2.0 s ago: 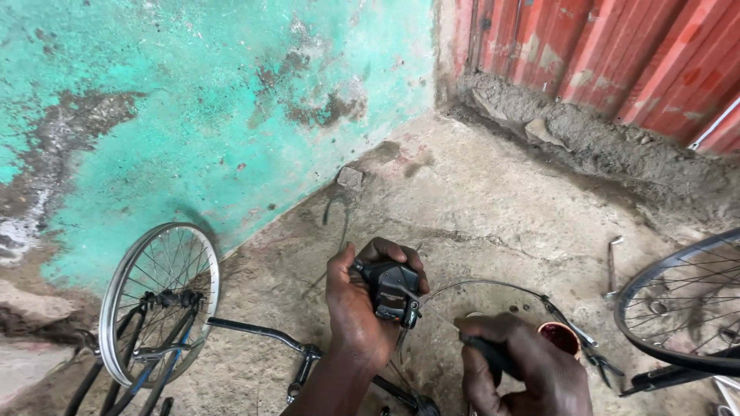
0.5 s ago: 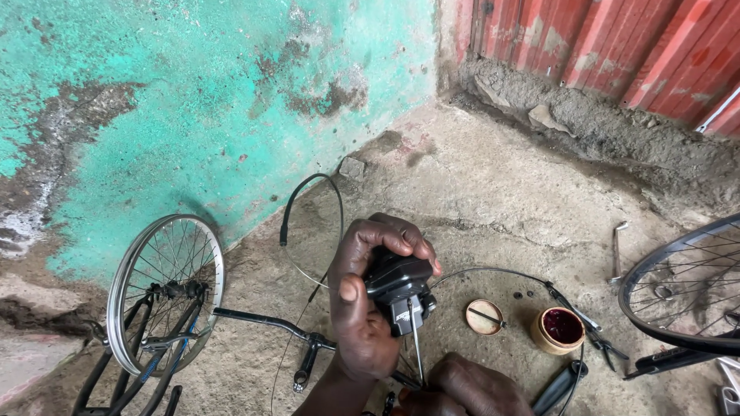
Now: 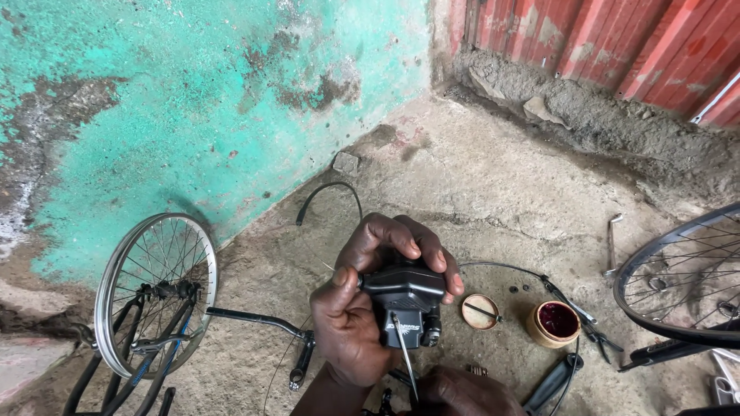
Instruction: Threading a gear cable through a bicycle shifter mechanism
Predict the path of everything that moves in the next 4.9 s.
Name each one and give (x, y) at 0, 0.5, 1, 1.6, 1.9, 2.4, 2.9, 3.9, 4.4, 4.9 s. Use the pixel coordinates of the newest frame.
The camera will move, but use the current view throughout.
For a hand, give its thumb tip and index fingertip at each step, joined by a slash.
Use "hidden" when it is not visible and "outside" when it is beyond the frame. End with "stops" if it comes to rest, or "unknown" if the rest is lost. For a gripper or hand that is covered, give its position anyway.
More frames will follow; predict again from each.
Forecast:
black gear shifter with cable: (405, 298) (415, 295) (398, 263) (400, 256) (404, 261) (400, 277) (402, 279) (398, 286) (397, 284) (401, 279)
dark-handled screwdriver: (410, 370) (407, 360) (408, 347) (516, 301) (534, 269) (505, 304) (502, 304) (469, 305) (446, 306) (503, 282)
left hand: (352, 274)/(410, 261) (357, 257)/(416, 253) (312, 236)/(394, 230) (332, 228)/(391, 224) (335, 222)/(397, 225) (355, 218)/(405, 243) (358, 221)/(407, 245) (358, 228)/(411, 264) (360, 220)/(408, 255) (415, 230)/(423, 255)
right hand: (429, 391)/(432, 410) (430, 392)/(415, 387) (409, 404)/(401, 392) (502, 294)/(514, 294) (534, 268)/(533, 260) (505, 299)/(500, 293) (503, 301)/(497, 297) (492, 309)/(474, 329) (461, 366)/(450, 323) (504, 295)/(500, 279)

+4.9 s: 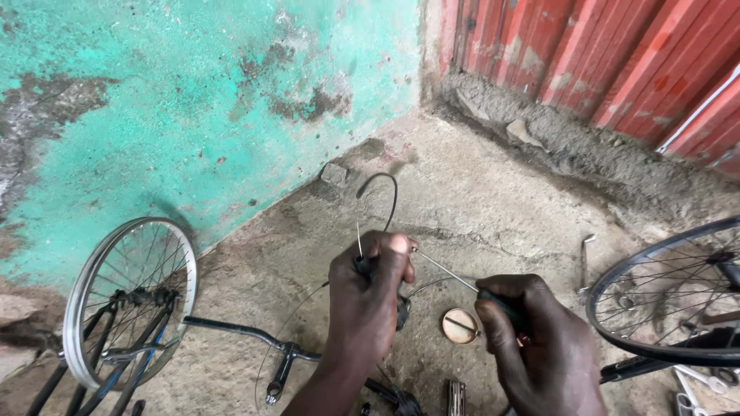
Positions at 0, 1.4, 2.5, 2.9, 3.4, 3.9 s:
dark-handled screwdriver: (483, 295) (469, 300) (467, 306) (446, 307) (440, 314) (439, 306)
left hand: (403, 242)/(409, 266) (365, 216)/(400, 222) (383, 227)/(410, 225) (386, 230)/(414, 231) (387, 239)/(415, 252) (383, 234)/(411, 251)
right hand: (484, 307)/(481, 292) (462, 310)/(461, 293) (459, 314)/(460, 303) (468, 310)/(442, 329) (446, 341)/(454, 324) (463, 328)/(445, 333)

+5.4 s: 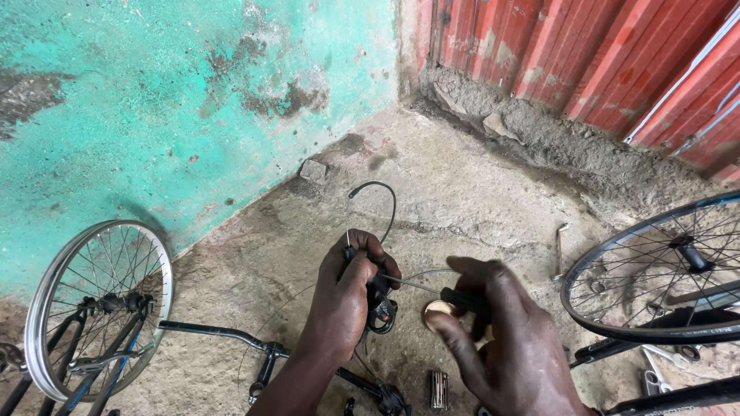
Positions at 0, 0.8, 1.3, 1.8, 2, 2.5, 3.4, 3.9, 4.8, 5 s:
dark-handled screwdriver: (449, 296) (444, 304) (451, 298) (432, 296) (446, 294) (443, 303) (454, 294) (445, 297) (463, 293) (455, 297)
left hand: (373, 269)/(379, 258) (369, 250)/(367, 246) (375, 270)/(377, 256) (377, 267)/(377, 257) (384, 268)/(382, 257) (376, 267)/(375, 256) (382, 262)/(388, 257) (380, 264)/(388, 256) (382, 263)/(383, 252) (379, 259)/(379, 250)
right hand: (434, 320)/(451, 263) (441, 314)/(438, 302) (447, 299)/(442, 293) (437, 312)/(428, 298) (431, 317)/(447, 252) (427, 325)/(445, 281) (458, 297)/(453, 289) (465, 293)/(461, 310) (458, 300)/(454, 287) (450, 304)/(446, 294)

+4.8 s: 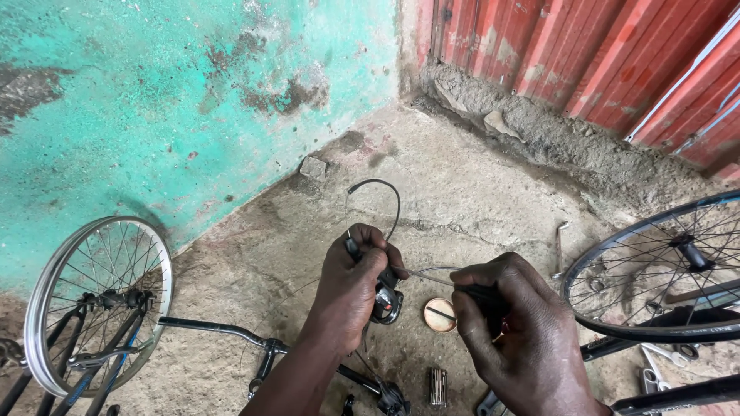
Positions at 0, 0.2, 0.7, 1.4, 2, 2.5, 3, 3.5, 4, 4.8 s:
black gear shifter with cable: (385, 295) (385, 293) (386, 296) (385, 295) (384, 294) (385, 296) (385, 295) (383, 293) (383, 294) (415, 307)
dark-handled screwdriver: (465, 289) (457, 292) (441, 292) (451, 294) (459, 293) (454, 298) (449, 297) (436, 298) (490, 294) (458, 303)
left hand: (383, 259)/(384, 248) (381, 254)/(381, 246) (384, 263)/(383, 249) (383, 261)/(383, 249) (379, 257)/(381, 247) (381, 260)/(384, 248) (383, 263)/(386, 253) (376, 259)/(384, 250) (379, 263)/(384, 250) (390, 249)/(416, 275)
right hand: (460, 296)/(456, 283) (452, 299)/(448, 289) (450, 305)/(435, 298) (435, 316)/(453, 267) (459, 302)/(448, 295) (454, 311)/(441, 300) (427, 326)/(448, 272) (461, 321)/(436, 315) (465, 292)/(465, 290) (413, 341)/(409, 263)

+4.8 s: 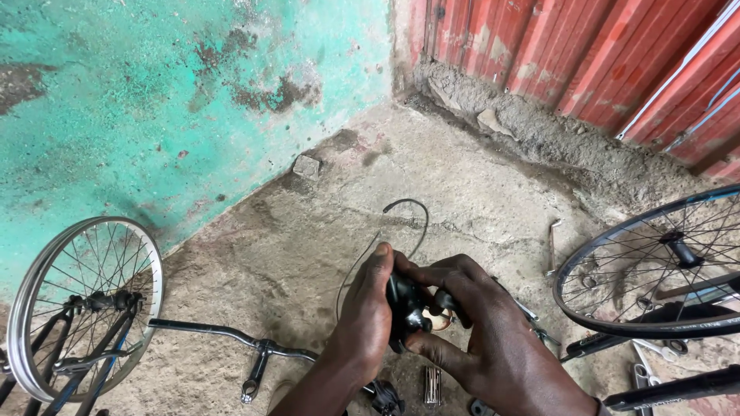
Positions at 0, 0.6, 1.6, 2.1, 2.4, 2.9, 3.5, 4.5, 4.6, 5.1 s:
black gear shifter with cable: (406, 307) (414, 312) (410, 301) (410, 294) (409, 293) (411, 293) (410, 297) (412, 315) (412, 315) (423, 324)
dark-handled screwdriver: (449, 303) (447, 305) (444, 314) (445, 319) (443, 317) (450, 314) (446, 323) (497, 287) (543, 288) (466, 309)
left hand: (382, 249)/(408, 274) (386, 256)/(412, 283) (386, 249)/(425, 277) (383, 253)/(418, 274) (380, 251)/(418, 272) (385, 249)/(422, 271) (379, 239)/(421, 273) (409, 248)/(424, 291) (402, 244)/(430, 296) (421, 258)/(416, 301)
right hand: (404, 342)/(400, 263) (422, 341)/(411, 288) (419, 316)/(427, 303) (427, 317)/(430, 305) (426, 316)/(431, 305) (432, 310)/(433, 300) (409, 323)/(419, 301) (517, 281)/(512, 278) (541, 279)/(517, 295) (431, 307)/(433, 311)

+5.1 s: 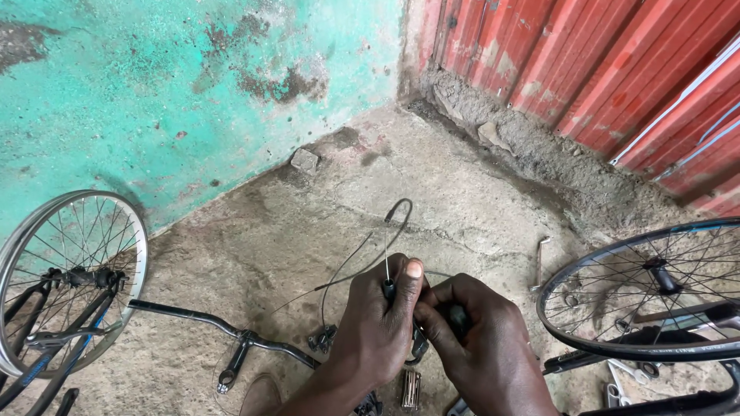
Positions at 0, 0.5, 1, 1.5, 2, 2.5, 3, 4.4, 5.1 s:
black gear shifter with cable: (413, 327) (414, 329) (402, 314) (397, 312) (395, 312) (387, 304) (380, 298) (389, 304) (385, 304)
dark-handled screwdriver: (457, 315) (461, 312) (497, 283) (478, 286) (472, 291) (467, 296) (465, 300) (470, 292) (455, 296)
left hand: (417, 261)/(409, 304) (417, 265)/(409, 306) (401, 246)/(417, 293) (396, 241)/(404, 281) (396, 241)/(404, 283) (387, 238)/(399, 278) (380, 231)/(388, 273) (392, 236)/(398, 278) (387, 235)/(393, 279)
right hand: (422, 311)/(424, 315) (416, 323)/(419, 316) (519, 264)/(472, 262) (490, 272)/(480, 278) (481, 278)/(473, 282) (461, 290)/(471, 308) (456, 298)/(459, 306) (466, 281)/(464, 292) (464, 293)/(458, 299)

